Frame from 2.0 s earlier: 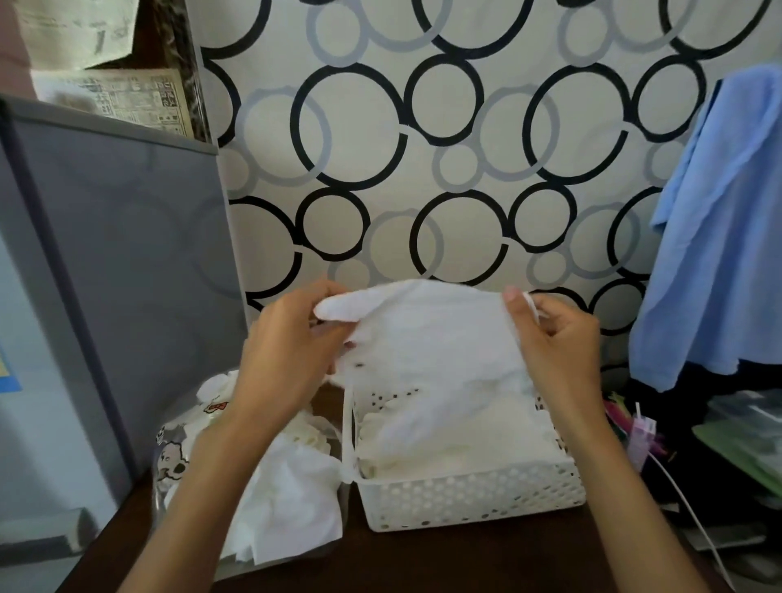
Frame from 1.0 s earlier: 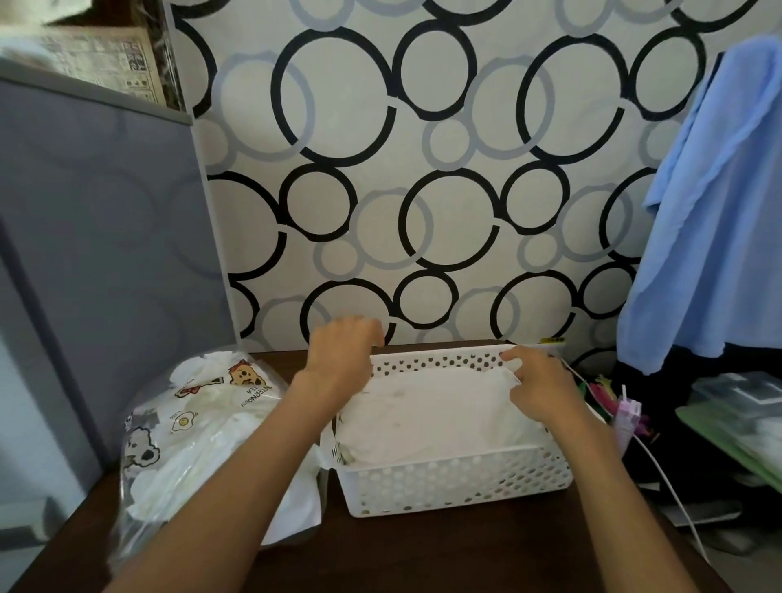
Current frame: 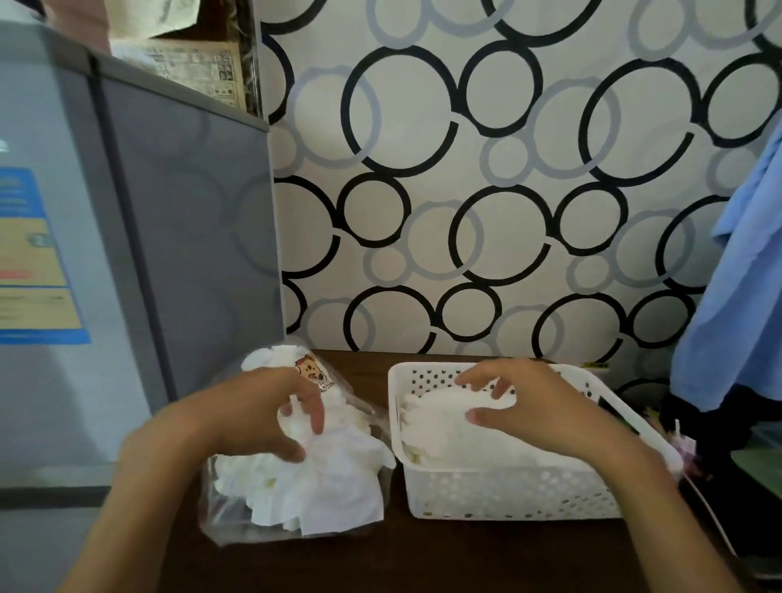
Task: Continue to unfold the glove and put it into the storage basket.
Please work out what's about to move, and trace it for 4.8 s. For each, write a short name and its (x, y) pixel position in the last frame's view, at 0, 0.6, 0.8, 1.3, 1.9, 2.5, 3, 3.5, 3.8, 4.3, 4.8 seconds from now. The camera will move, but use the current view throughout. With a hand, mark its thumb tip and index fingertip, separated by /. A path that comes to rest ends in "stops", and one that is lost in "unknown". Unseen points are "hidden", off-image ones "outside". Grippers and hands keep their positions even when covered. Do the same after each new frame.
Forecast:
white glove: (336, 477) (315, 470) (304, 468) (336, 444) (357, 383) (379, 414) (469, 391) (500, 366) (466, 317) (494, 413) (501, 424)
clear plastic bag of gloves with cartoon print: (287, 452) (251, 464) (256, 467) (284, 438) stops
left hand: (316, 454)/(332, 432) (301, 446)/(323, 407) (299, 445)/(322, 407) (355, 414)/(348, 384) (338, 339)/(351, 361) (372, 370)/(381, 394) (452, 393)/(449, 398) (425, 333)/(441, 341) (366, 270)/(387, 280) (432, 338)/(422, 360) (478, 459)/(469, 425)
right hand: (459, 415)/(445, 380) (336, 467)/(338, 456) (327, 440)/(327, 441) (361, 351)/(355, 370) (426, 320)/(401, 319) (412, 356)/(405, 358) (486, 333)/(500, 360) (575, 309)/(558, 315) (543, 272)/(530, 281) (544, 377)/(554, 364) (546, 404)/(542, 366)

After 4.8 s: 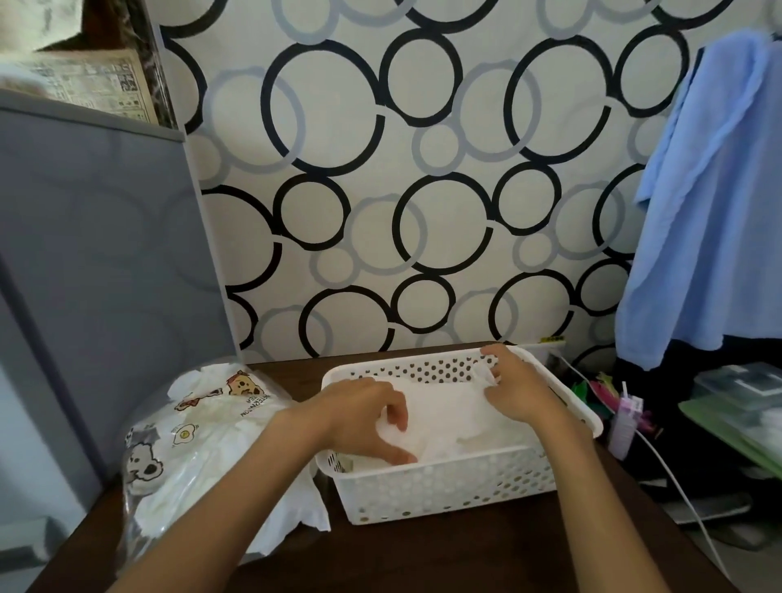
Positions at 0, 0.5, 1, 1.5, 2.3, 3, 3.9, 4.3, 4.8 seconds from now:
white glove: (440, 416) (434, 417) (426, 418) (435, 424) (401, 443) stops
white glove: hidden hidden hidden hidden (235, 502) (225, 502) (311, 445) (350, 401) (347, 333)
clear plastic bag of gloves with cartoon print: (202, 452) (202, 452) (202, 452) (202, 452) (202, 483) (184, 496) (201, 460) stops
left hand: (415, 455)/(408, 421) (338, 420)/(363, 411) (431, 421)/(400, 374) (413, 461)/(412, 385) (226, 458)/(234, 454) (214, 439)/(248, 409) (327, 410)/(335, 414) (319, 368)/(341, 394) (263, 270)/(289, 292)
right hand: (485, 388)/(480, 351) (509, 379)/(498, 350) (445, 454)/(454, 441) (462, 452)/(459, 385) (254, 459)/(265, 445) (250, 486)/(255, 435) (360, 391)/(371, 382) (415, 285)/(406, 290) (431, 257)/(420, 262)

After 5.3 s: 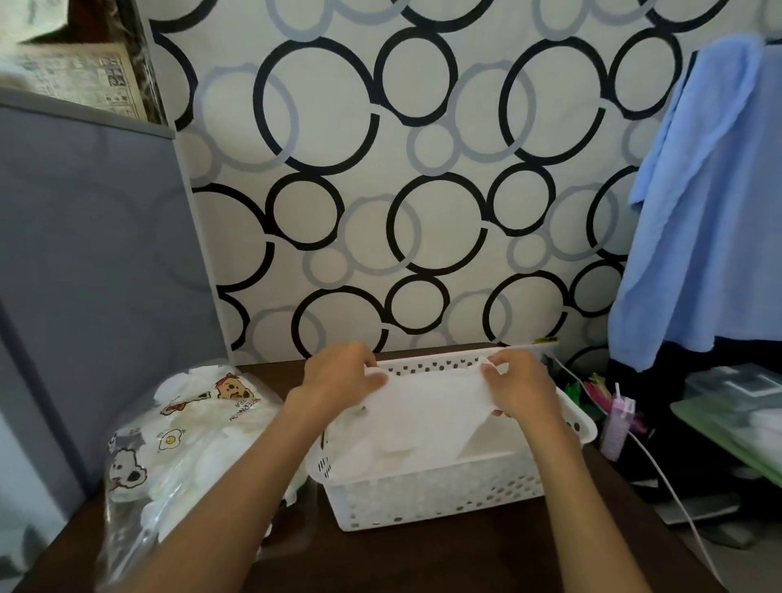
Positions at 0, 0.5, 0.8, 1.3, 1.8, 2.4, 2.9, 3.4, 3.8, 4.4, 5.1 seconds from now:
white glove: (422, 413) (434, 424) (422, 424) (351, 447) stops
white glove: hidden hidden hidden hidden hidden (208, 481) (224, 469) (222, 473) (218, 469) (227, 461) (273, 401)
clear plastic bag of gloves with cartoon print: (189, 459) (189, 459) (189, 459) (189, 459) (181, 484) (176, 478) (168, 486) (167, 487) (167, 488) (177, 476) (177, 476)
left hand: (387, 369)/(374, 375) (391, 371)/(402, 367) (427, 455)/(408, 392) (337, 395)/(354, 383) (181, 437)/(210, 441) (203, 414)/(225, 385) (202, 428)/(226, 407) (223, 425)/(230, 406) (194, 433)/(203, 419) (266, 416)/(256, 400) (244, 335)/(258, 369)
right hand: (487, 356)/(482, 360) (484, 356)/(482, 333) (438, 451)/(451, 388) (434, 406)/(430, 371) (220, 443)/(224, 417) (215, 448)/(233, 444) (245, 406)/(236, 404) (257, 449)/(247, 423) (240, 407)/(235, 411) (254, 381)/(268, 385) (296, 322)/(308, 302)

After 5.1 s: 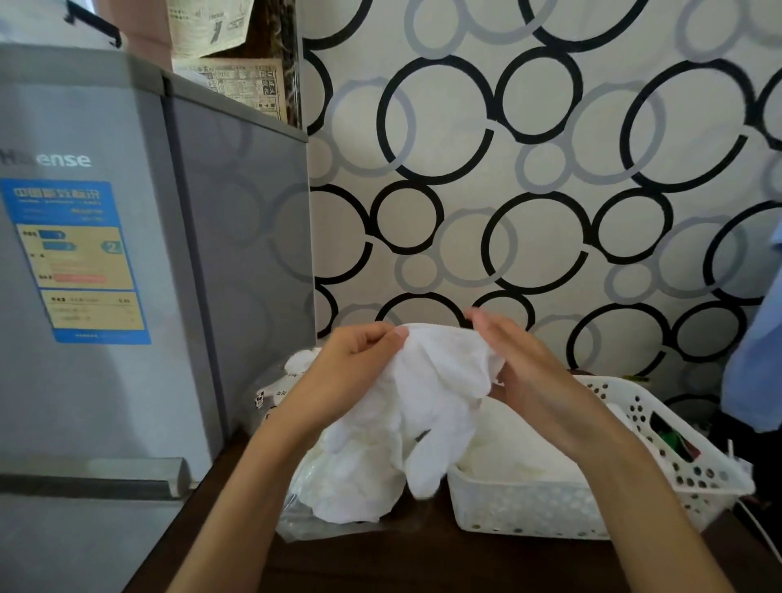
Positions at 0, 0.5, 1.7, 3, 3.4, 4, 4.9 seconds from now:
white glove: (422, 391) (412, 391) (524, 358) (553, 433) (551, 433) (538, 437) (563, 443)
left hand: (403, 328)/(402, 360) (411, 351)/(403, 359) (467, 311)/(468, 331) (537, 372)/(515, 367) (499, 441)/(498, 426) (519, 468)/(492, 402) (339, 426)/(366, 419)
right hand: (463, 323)/(456, 305) (502, 340)/(481, 328) (615, 288)/(602, 293) (622, 386)/(615, 385) (629, 392)/(626, 386) (559, 465)/(549, 410) (403, 448)/(397, 439)

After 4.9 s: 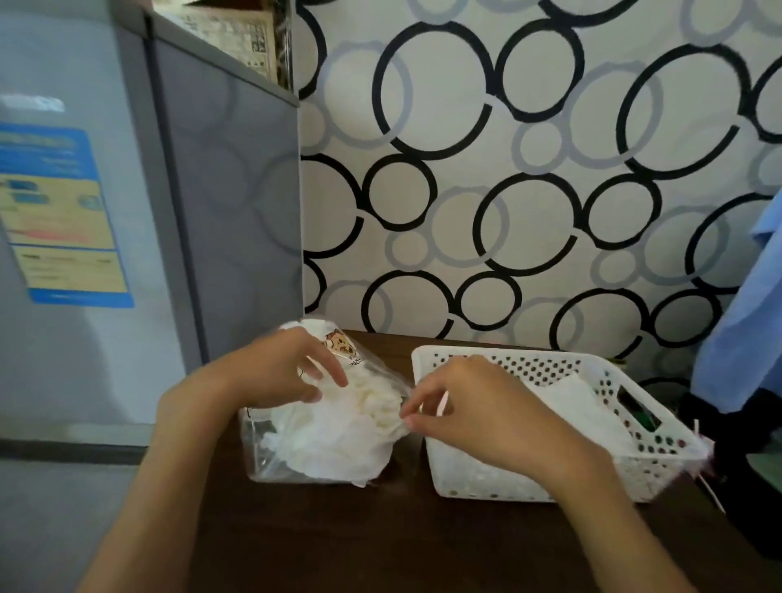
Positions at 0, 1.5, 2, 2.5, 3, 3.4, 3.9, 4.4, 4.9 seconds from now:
white glove: (345, 434) (361, 409) (381, 418) (373, 352) (421, 349) (490, 326) (541, 327) (557, 307) (532, 398)
left hand: (328, 395)/(355, 388) (333, 369)/(342, 372) (404, 379)/(398, 350) (347, 304)/(360, 319) (421, 308)/(418, 325) (432, 311)/(449, 351) (472, 282)/(476, 303) (465, 226)/(467, 230) (496, 351)/(480, 342)
right hand: (392, 415)/(387, 407) (372, 379)/(367, 386) (385, 367)/(375, 375) (413, 340)/(401, 330) (463, 279)/(452, 292) (548, 266)/(537, 271) (608, 260)/(599, 273) (601, 261)/(598, 260) (575, 365)/(585, 367)

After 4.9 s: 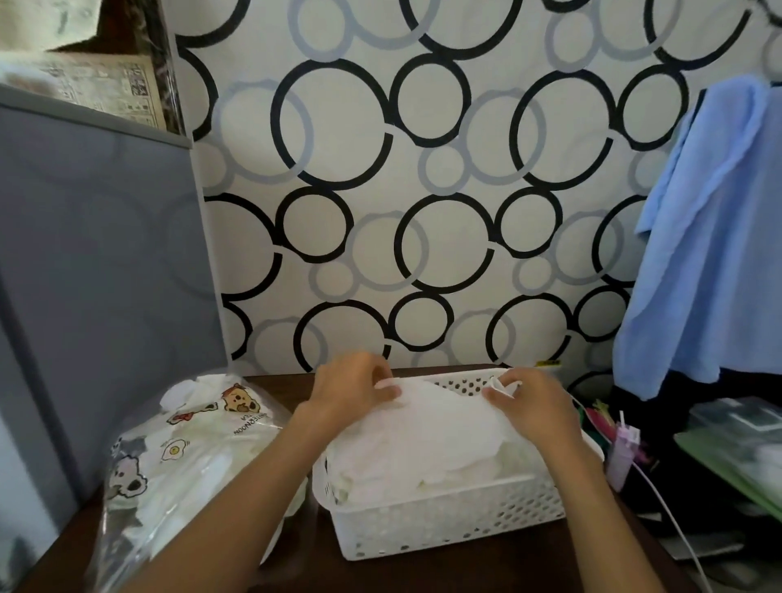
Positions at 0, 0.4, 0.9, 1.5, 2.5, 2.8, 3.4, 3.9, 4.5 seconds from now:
white glove: (428, 434) (434, 446) (435, 449) (423, 450) (296, 488) stops
white glove: hidden hidden hidden hidden (189, 525) (206, 486) (259, 487) (250, 425) (302, 457)
clear plastic bag of gloves with cartoon print: (189, 471) (189, 471) (189, 471) (189, 471) (170, 492) (156, 499) (165, 517) stops
left hand: (404, 382)/(391, 374) (385, 449)/(382, 434) (403, 433)/(402, 386) (397, 450)/(393, 396) (199, 434)/(181, 432) (196, 430)/(184, 428) (233, 385)/(269, 365) (228, 342)/(232, 345) (285, 403)/(305, 355)
right hand: (483, 385)/(495, 384) (511, 427)/(497, 387) (479, 407)/(470, 373) (463, 463)/(471, 391) (187, 527)/(205, 474) (233, 443)/(238, 450) (279, 388)/(254, 404) (261, 455)/(276, 397) (290, 394)/(286, 422)

